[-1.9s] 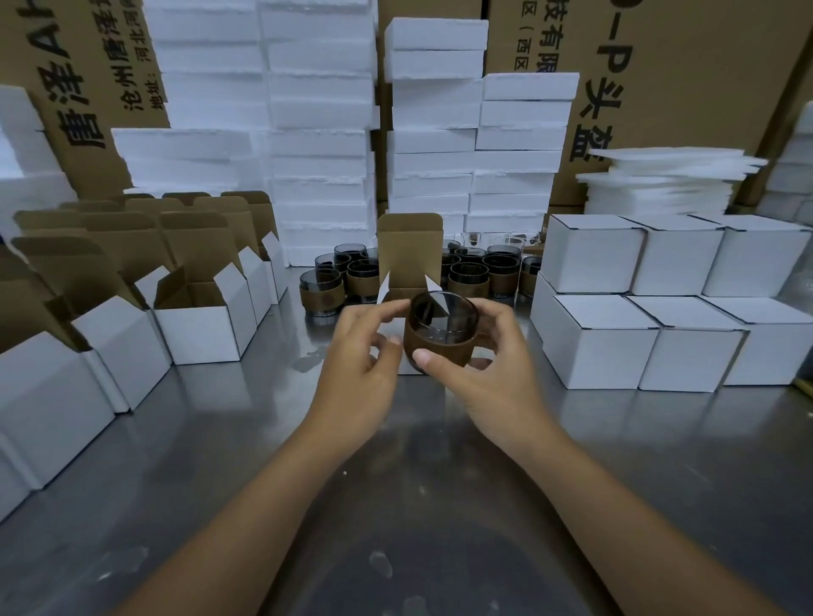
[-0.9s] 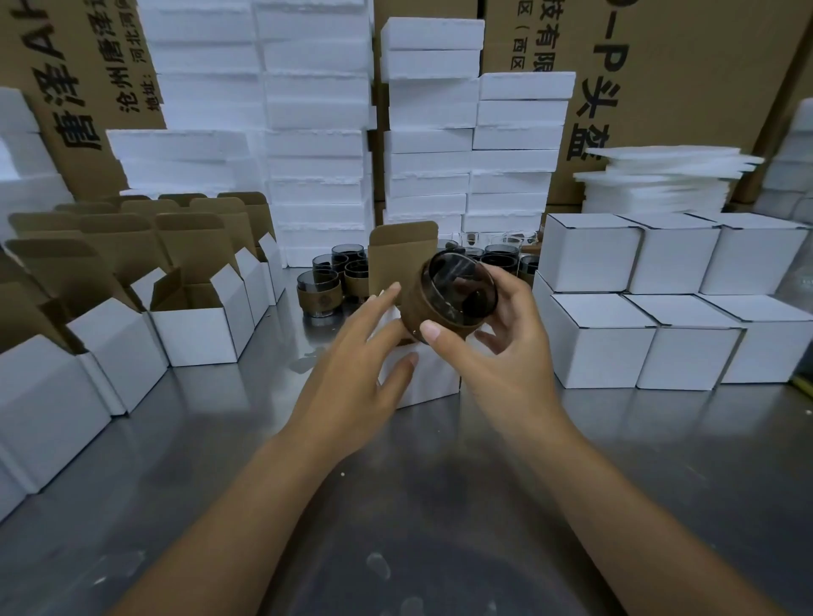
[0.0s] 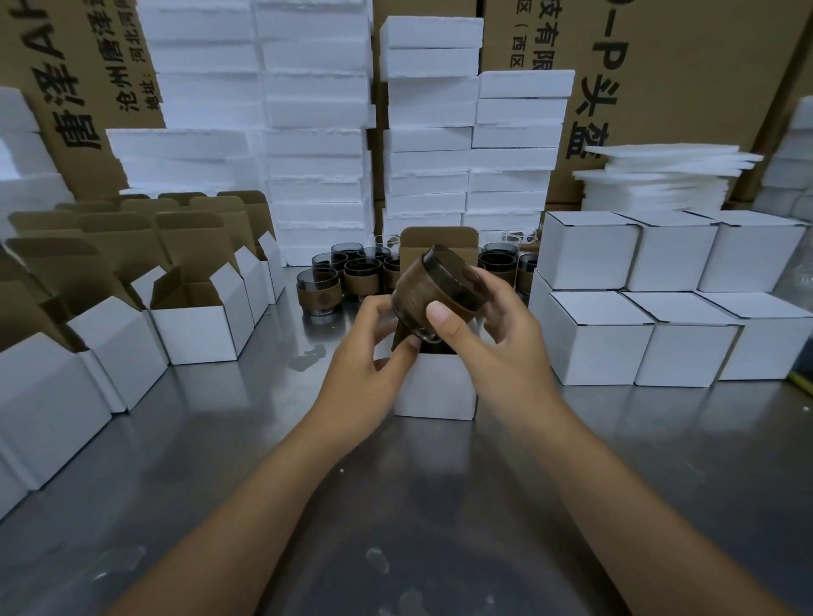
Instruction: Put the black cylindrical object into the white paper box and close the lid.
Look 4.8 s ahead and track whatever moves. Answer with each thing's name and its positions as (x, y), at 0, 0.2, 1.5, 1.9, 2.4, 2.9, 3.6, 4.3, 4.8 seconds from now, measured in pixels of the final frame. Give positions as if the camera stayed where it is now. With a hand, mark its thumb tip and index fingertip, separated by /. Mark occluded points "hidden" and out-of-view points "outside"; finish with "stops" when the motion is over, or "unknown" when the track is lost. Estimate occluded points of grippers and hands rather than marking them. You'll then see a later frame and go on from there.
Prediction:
dark glass cup with brown sleeve: (440, 293) (446, 293) (442, 339) hidden hidden hidden hidden hidden hidden
left hand: (425, 328)/(424, 299) (427, 328)/(424, 297) (413, 319)/(433, 303) (409, 334)/(410, 300) (384, 322)/(418, 305) (415, 332)/(419, 309) (410, 324)/(415, 314) (406, 330)/(418, 313) (408, 348)/(406, 303)
right hand: (433, 311)/(448, 268) (430, 307)/(454, 264) (476, 305)/(490, 283) (453, 330)/(456, 280) (469, 323)/(454, 318) (443, 323)/(445, 319) (458, 314)/(451, 320) (450, 326)/(449, 318) (439, 335)/(442, 312)

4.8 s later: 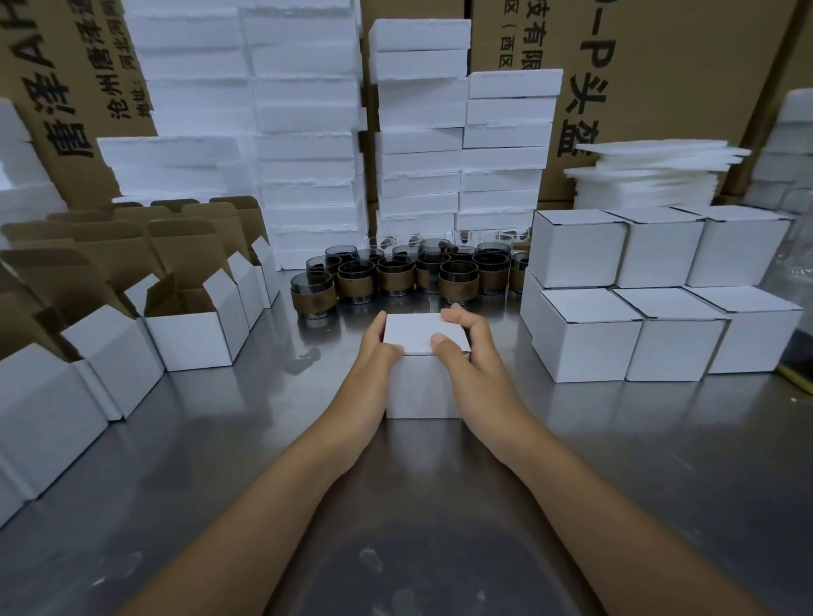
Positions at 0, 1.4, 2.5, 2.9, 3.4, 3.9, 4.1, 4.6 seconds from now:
white paper box: (424, 366) (516, 251) (603, 268) stops
white paper box: (194, 324) (194, 324) (194, 324) (194, 324) (198, 328) (287, 241) (397, 285) (393, 330)
left hand: (399, 349)/(397, 305) (375, 330)/(376, 316) (394, 348)/(396, 328) unknown
right hand: (430, 336)/(433, 313) (493, 269)/(534, 202) (551, 266)/(652, 183) (210, 304)/(205, 243) (209, 330)/(220, 304) (293, 239)/(310, 227) (398, 291)/(411, 279) (397, 323)/(397, 289)

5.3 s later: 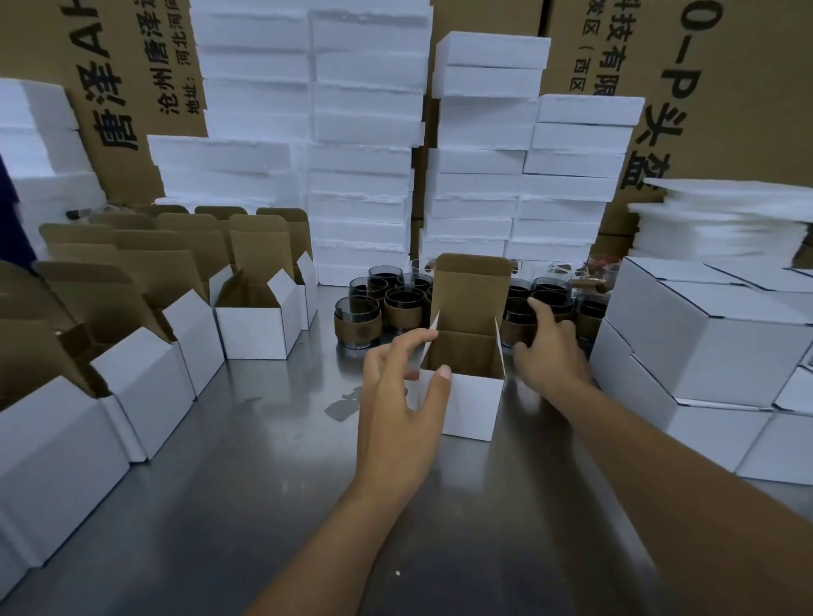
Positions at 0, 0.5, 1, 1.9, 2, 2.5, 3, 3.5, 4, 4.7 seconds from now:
white paper box: (462, 386) (465, 389) (482, 400) (511, 391) stops
dark glass cup with brown sleeve: (517, 329) (519, 352) (555, 295) (491, 409) (491, 406) (503, 371) (511, 371) (502, 397) (484, 394) (493, 402)
left hand: (449, 362)/(446, 336) (453, 363)/(449, 336) (442, 366)/(437, 319) (483, 382)/(467, 355) (483, 386)/(467, 351) (426, 349)/(455, 348) (428, 353)/(459, 361) (472, 379)/(468, 363) (473, 401)/(467, 371) (495, 418)/(473, 350)
right hand: (519, 339)/(532, 296) (498, 348)/(516, 348) (504, 304)/(597, 243) (438, 433)/(507, 376) (440, 427)/(503, 374) (503, 379)/(498, 368) (544, 360)/(500, 370) (452, 418)/(511, 355) (451, 428)/(511, 358) (450, 440)/(506, 368)

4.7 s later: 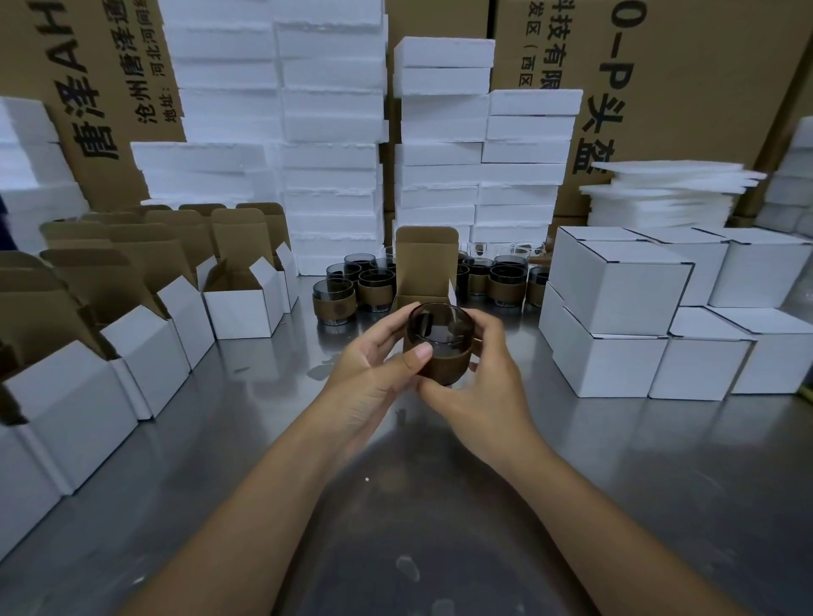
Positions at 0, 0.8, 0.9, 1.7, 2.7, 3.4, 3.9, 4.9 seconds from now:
white paper box: (424, 302) (424, 302) (424, 302) (424, 302) (430, 353) (458, 375) stops
dark glass cup with brown sleeve: (438, 342) (438, 338) (438, 336) (455, 324) (451, 314) (465, 304) (465, 311) (452, 356)
left hand: (436, 348)/(425, 305) (427, 348)/(425, 303) (421, 324)/(425, 299) (431, 341)/(423, 294) (411, 350)/(414, 319) (434, 348)/(446, 331) (434, 340)/(417, 314) (419, 321)/(421, 307)
right hand: (407, 376)/(448, 314) (410, 373)/(448, 311) (405, 371)/(447, 307) (445, 322)/(442, 321) (420, 332)/(457, 303) (443, 315)/(469, 288) (436, 323)/(469, 282) (504, 312)/(505, 287)

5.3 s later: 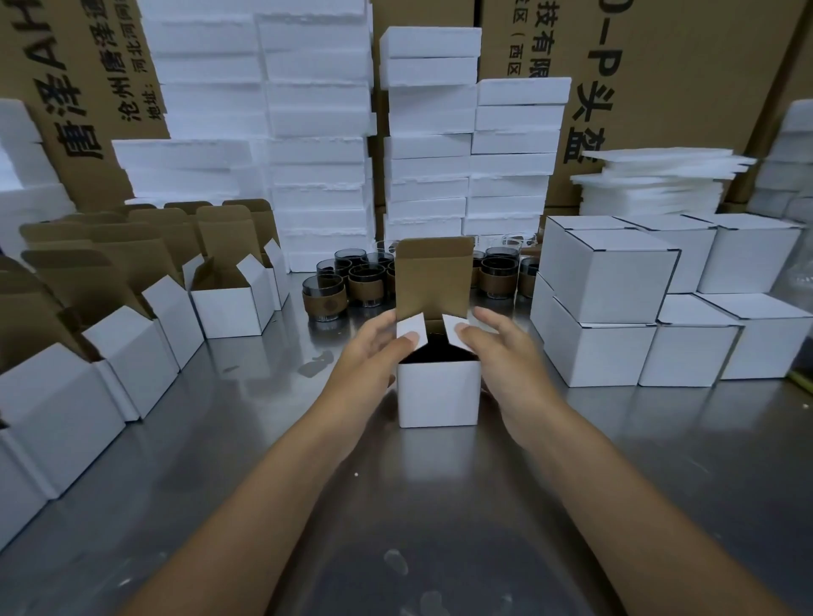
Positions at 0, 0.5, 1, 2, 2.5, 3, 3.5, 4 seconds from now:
white paper box: (438, 375) (432, 379) (430, 378) (434, 380) (433, 377) (432, 375) (419, 364) (578, 299)
left hand: (413, 328)/(413, 306) (415, 340)/(415, 316) (402, 329)/(419, 324) (421, 337)/(424, 315) (420, 342)/(425, 313) (409, 350)/(417, 313) (407, 335)/(398, 309) (388, 325)/(407, 324)
right hand: (457, 322)/(466, 300) (453, 327)/(453, 324) (445, 330)/(447, 336) (447, 322)/(439, 320) (437, 336)/(439, 322) (448, 341)/(441, 319) (411, 387)/(429, 326) (538, 333)/(604, 241)

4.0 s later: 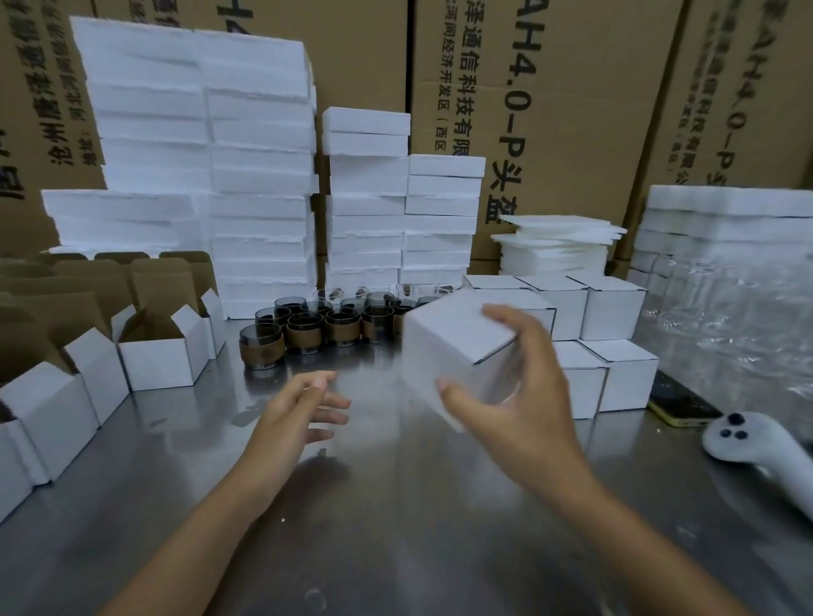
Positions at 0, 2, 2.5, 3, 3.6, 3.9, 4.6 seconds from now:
white paper box: (462, 356) hidden hidden hidden (584, 327) stops
white paper box: (163, 349) (163, 349) hidden hidden (350, 376) (363, 377) (361, 372)

